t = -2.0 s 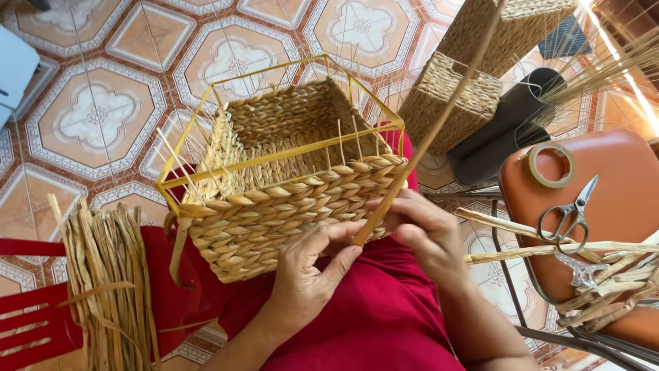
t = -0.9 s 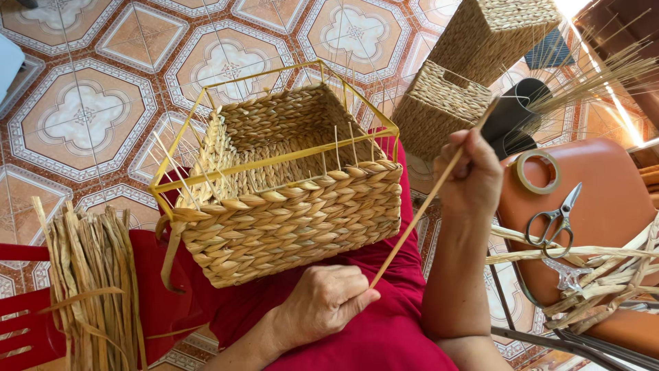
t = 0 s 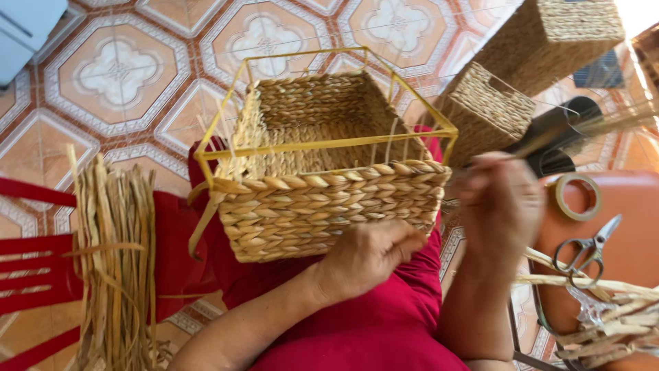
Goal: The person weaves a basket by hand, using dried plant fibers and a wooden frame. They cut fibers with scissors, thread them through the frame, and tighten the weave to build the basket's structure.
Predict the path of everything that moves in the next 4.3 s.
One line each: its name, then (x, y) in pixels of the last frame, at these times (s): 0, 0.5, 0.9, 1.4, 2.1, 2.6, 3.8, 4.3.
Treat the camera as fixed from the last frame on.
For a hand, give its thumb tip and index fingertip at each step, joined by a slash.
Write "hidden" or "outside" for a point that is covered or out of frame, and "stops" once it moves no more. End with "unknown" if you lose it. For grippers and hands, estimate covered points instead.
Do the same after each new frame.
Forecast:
woven basket with yellow frame: (327, 163) (337, 149) (329, 146) (318, 148) (318, 150) (314, 149) stops
single dried fiber strand: (458, 191) (331, 164) (287, 151) (265, 156) (282, 160) (279, 186) (291, 235) (300, 153)
left hand: (422, 246)/(418, 239) (284, 182)/(281, 164) (269, 157)/(266, 137) (246, 162)/(234, 162) (252, 177)/(248, 153) (263, 152)/(252, 151) (259, 158)/(257, 142) (260, 158)/(255, 144)
right hand: (514, 160)/(491, 154) (360, 172)/(366, 163) (295, 154)/(298, 148) (285, 160)/(293, 153) (309, 173)/(318, 165) (297, 223)/(306, 217) (277, 169)/(272, 150) (314, 103)/(300, 91)

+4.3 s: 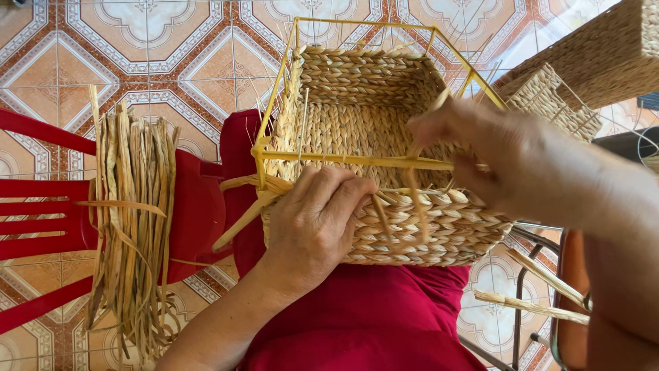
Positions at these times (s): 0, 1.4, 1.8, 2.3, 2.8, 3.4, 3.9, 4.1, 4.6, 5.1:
woven basket with yellow frame: (381, 155) (378, 153) (377, 154) (381, 154) (384, 154) (380, 156) (378, 147) (378, 153) (376, 172) (374, 167)
single dried fiber strand: (417, 201) (393, 103) (389, 104) (385, 121) (349, 232) (352, 222) (349, 227) (350, 233) (407, 309) (445, 99)
left hand: (368, 194)/(369, 182) (359, 209)/(371, 190) (361, 213)/(372, 195) (372, 204)/(355, 210) (321, 296)/(307, 299) (353, 223)/(372, 231) (339, 258)/(344, 267) (341, 271)/(337, 275) (353, 223)/(342, 210) (364, 190)/(348, 186)
right hand: (443, 147)/(427, 129) (375, 129)/(369, 122) (369, 146)/(367, 145) (386, 135)/(378, 116) (392, 194)/(395, 176) (387, 189)/(394, 180) (385, 183)/(390, 183) (386, 182)/(391, 182) (380, 275)/(384, 256) (562, 6)/outside

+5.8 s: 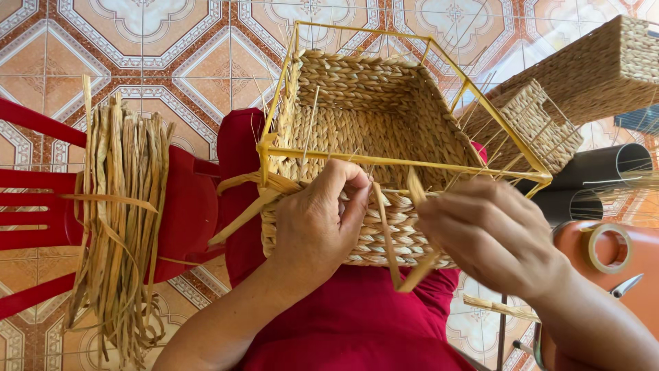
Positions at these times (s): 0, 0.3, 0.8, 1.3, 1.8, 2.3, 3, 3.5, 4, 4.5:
woven basket with yellow frame: (381, 155) (379, 152) (380, 156) (384, 154) (385, 154) (385, 155) (394, 148) (386, 148) (389, 152) (393, 166)
single dried fiber strand: (402, 283) (422, 226) (416, 105) (421, 103) (406, 112) (401, 125) (419, 273) (432, 267) (406, 296) (442, 107)
left hand: (366, 189)/(355, 183) (366, 188)/(353, 182) (368, 187)/(358, 176) (364, 213)/(375, 199) (364, 213)/(379, 197) (359, 210)/(373, 190) (369, 197)/(384, 177) (367, 198)/(384, 177) (369, 207)/(383, 183) (385, 204)/(372, 195)
right hand: (417, 233)/(426, 212) (400, 168)/(408, 162) (457, 49)/(462, 46) (385, 139)/(379, 129) (377, 149)/(374, 141) (389, 168)/(381, 172) outside outside (396, 275)/(383, 264) (488, 61)/(489, 47)

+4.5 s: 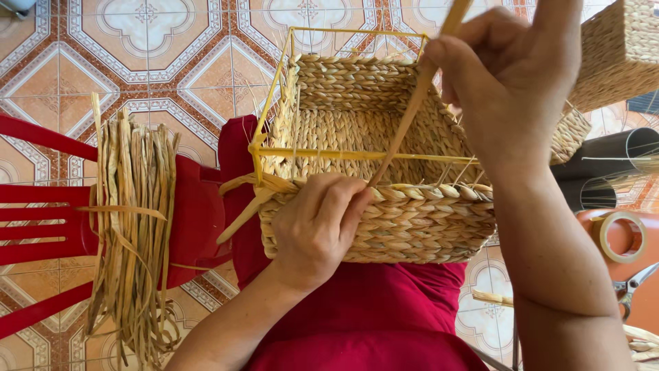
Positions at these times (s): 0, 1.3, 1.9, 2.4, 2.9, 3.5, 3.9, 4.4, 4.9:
woven basket with yellow frame: (377, 157) (375, 146) (374, 139) (374, 139) (378, 139) (383, 139) (385, 139) (384, 146) (383, 148)
single dried fiber strand: (417, 98) (408, 114) (390, 103) (385, 119) (383, 131) (437, 254) (431, 267) (392, 285) (412, 83)
left hand: (372, 194)/(358, 185) (371, 176)/(355, 180) (374, 200)/(382, 181) (374, 202)/(386, 185) (376, 195)/(374, 170) (377, 188)/(378, 167) (377, 190)/(379, 170) (378, 202)/(385, 176) (391, 182)/(378, 175)
right hand: (455, 52)/(453, 39) (424, 81)/(410, 64) (386, 114)/(376, 111) (382, 131)/(375, 130) (395, 139)/(399, 125) (446, 289)/(463, 279) (417, 235)/(397, 211) (373, 261)/(368, 239) (422, 72)/(418, 50)

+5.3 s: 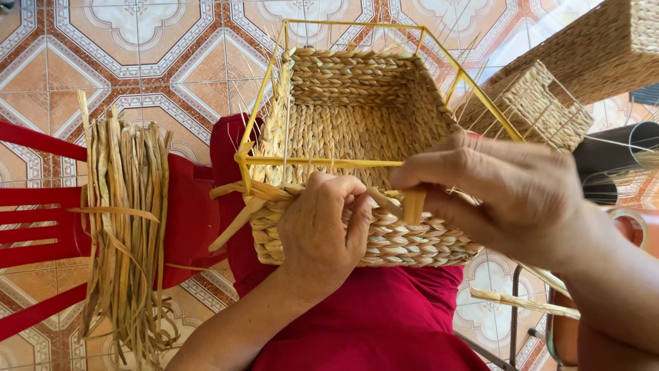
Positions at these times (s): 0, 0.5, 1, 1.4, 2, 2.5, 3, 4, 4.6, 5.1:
single dried fiber strand: (411, 206) (390, 197) (384, 122) (375, 119) (367, 137) (370, 136) (371, 142) (372, 138) (372, 140) (368, 146)
left hand: (373, 190)/(359, 186) (370, 191)/(357, 190) (363, 190)/(351, 196) (362, 218)/(373, 200) (363, 217)/(377, 205) (379, 217)/(373, 205) (387, 216)/(372, 207) (377, 215)/(371, 207) (376, 216)/(371, 209) (382, 215)/(366, 208)
right hand: (409, 196)/(402, 177) (402, 182)/(387, 161) (387, 72)/(380, 65) (369, 117)/(358, 122) (361, 144)/(357, 149) (368, 152)/(357, 150) (367, 168)/(363, 173) (368, 191)/(368, 193) (375, 194)/(365, 193) (374, 194)/(368, 195)

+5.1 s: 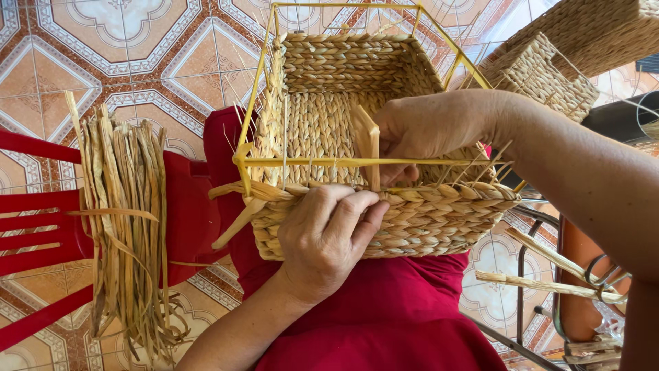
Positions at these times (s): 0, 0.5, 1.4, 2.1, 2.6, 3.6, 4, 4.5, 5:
woven basket with yellow frame: (369, 144) (371, 142) (378, 143) (383, 152) (376, 145) (378, 150) (373, 144) stops
single dried fiber strand: (369, 132) (363, 145) (432, 275) (483, 107) (423, 155) (401, 111) (397, 118) (385, 131) (381, 138)
left hand: (387, 203)/(370, 197) (373, 197)/(368, 176) (371, 193)/(378, 170) (379, 214)/(399, 190) (381, 194)/(382, 170) (362, 218)/(381, 200) (365, 209)/(381, 191) (368, 212)/(384, 194) (371, 210)/(385, 194)
right hand: (377, 182)/(371, 182) (469, 88)/(470, 68) (400, 238)/(393, 220) (448, 132)/(454, 114) (399, 172)/(381, 164) (398, 100)/(384, 86) (389, 125)/(375, 128) (378, 157)/(371, 158) (380, 179)/(383, 182)

